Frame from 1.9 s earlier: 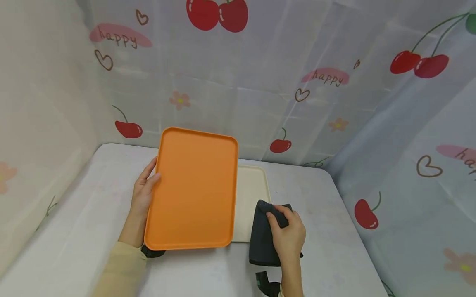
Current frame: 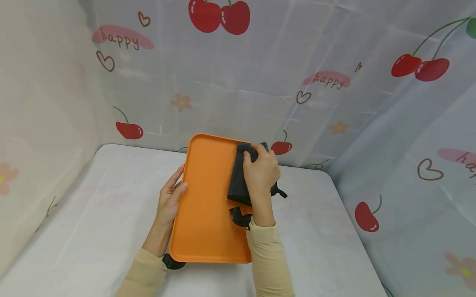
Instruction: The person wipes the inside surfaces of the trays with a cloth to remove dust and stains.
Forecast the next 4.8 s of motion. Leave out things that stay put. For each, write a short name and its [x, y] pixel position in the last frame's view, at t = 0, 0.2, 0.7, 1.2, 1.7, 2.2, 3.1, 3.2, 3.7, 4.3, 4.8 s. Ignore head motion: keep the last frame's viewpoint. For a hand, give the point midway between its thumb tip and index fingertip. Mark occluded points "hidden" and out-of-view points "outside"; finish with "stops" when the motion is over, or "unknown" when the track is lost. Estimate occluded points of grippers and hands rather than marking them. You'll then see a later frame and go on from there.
dark gray folded cloth: [251, 175] [243, 173] [220, 168] [213, 171] [212, 176] [235, 177] [255, 182] [254, 183] [245, 185] [218, 183] [206, 185]
right hand: [251, 147] [242, 145] [215, 142] [206, 146] [206, 151] [233, 152] [257, 157] [257, 158] [245, 160] [213, 157] [199, 159]

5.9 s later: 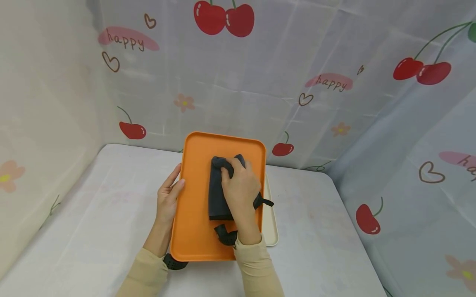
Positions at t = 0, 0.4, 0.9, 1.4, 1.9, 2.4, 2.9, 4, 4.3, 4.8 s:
dark gray folded cloth: [231, 188] [249, 189] [255, 191] [253, 193] [239, 194] [215, 194] [206, 196] [234, 198] [248, 198] [252, 199]
right hand: [227, 163] [249, 164] [256, 166] [254, 168] [238, 170] [207, 169] [198, 171] [230, 174] [247, 173] [254, 174]

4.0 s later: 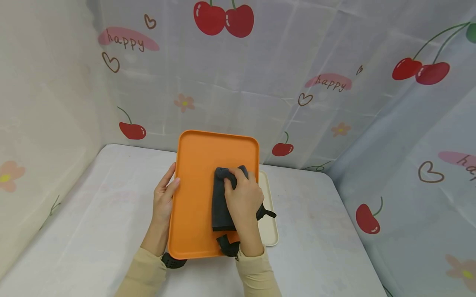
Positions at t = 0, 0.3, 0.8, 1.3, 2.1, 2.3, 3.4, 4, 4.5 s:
dark gray folded cloth: [234, 198] [248, 198] [252, 199] [248, 201] [216, 201] [206, 202] [211, 204] [241, 205] [249, 205]
right hand: [230, 174] [247, 173] [254, 174] [250, 176] [210, 176] [199, 177] [204, 178] [239, 179] [250, 181]

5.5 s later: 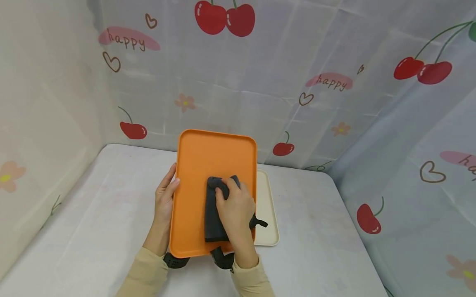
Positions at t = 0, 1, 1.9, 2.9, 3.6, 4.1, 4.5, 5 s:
dark gray folded cloth: [227, 209] [203, 210] [229, 211] [251, 213] [241, 217] [219, 217] [202, 220] [202, 221]
right hand: [222, 184] [194, 185] [224, 186] [252, 187] [239, 192] [213, 191] [193, 194] [192, 196]

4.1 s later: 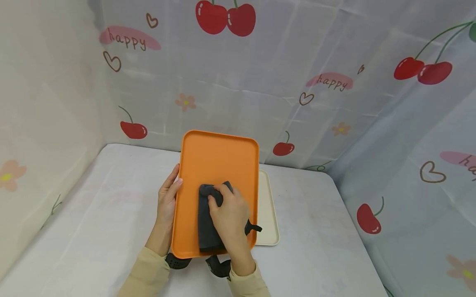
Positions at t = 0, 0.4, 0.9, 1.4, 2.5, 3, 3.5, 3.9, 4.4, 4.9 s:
dark gray folded cloth: [220, 217] [203, 220] [203, 221] [217, 222] [253, 220] [250, 223] [237, 225] [212, 225] [200, 228] [203, 232]
right hand: [213, 191] [194, 194] [193, 195] [209, 197] [251, 195] [249, 197] [233, 199] [204, 200] [189, 202] [194, 205]

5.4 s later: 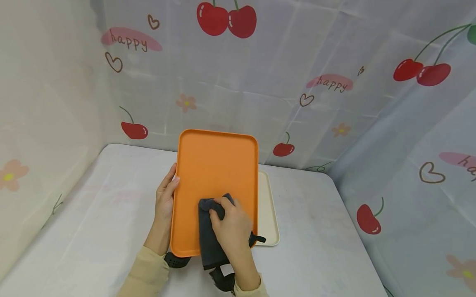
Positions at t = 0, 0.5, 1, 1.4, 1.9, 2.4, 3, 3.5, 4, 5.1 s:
dark gray folded cloth: [222, 231] [247, 229] [251, 229] [249, 230] [232, 232] [207, 234] [199, 237] [210, 238] [237, 236] [244, 239]
right hand: [214, 205] [244, 203] [249, 203] [247, 204] [227, 206] [197, 208] [188, 211] [200, 211] [231, 210] [240, 212]

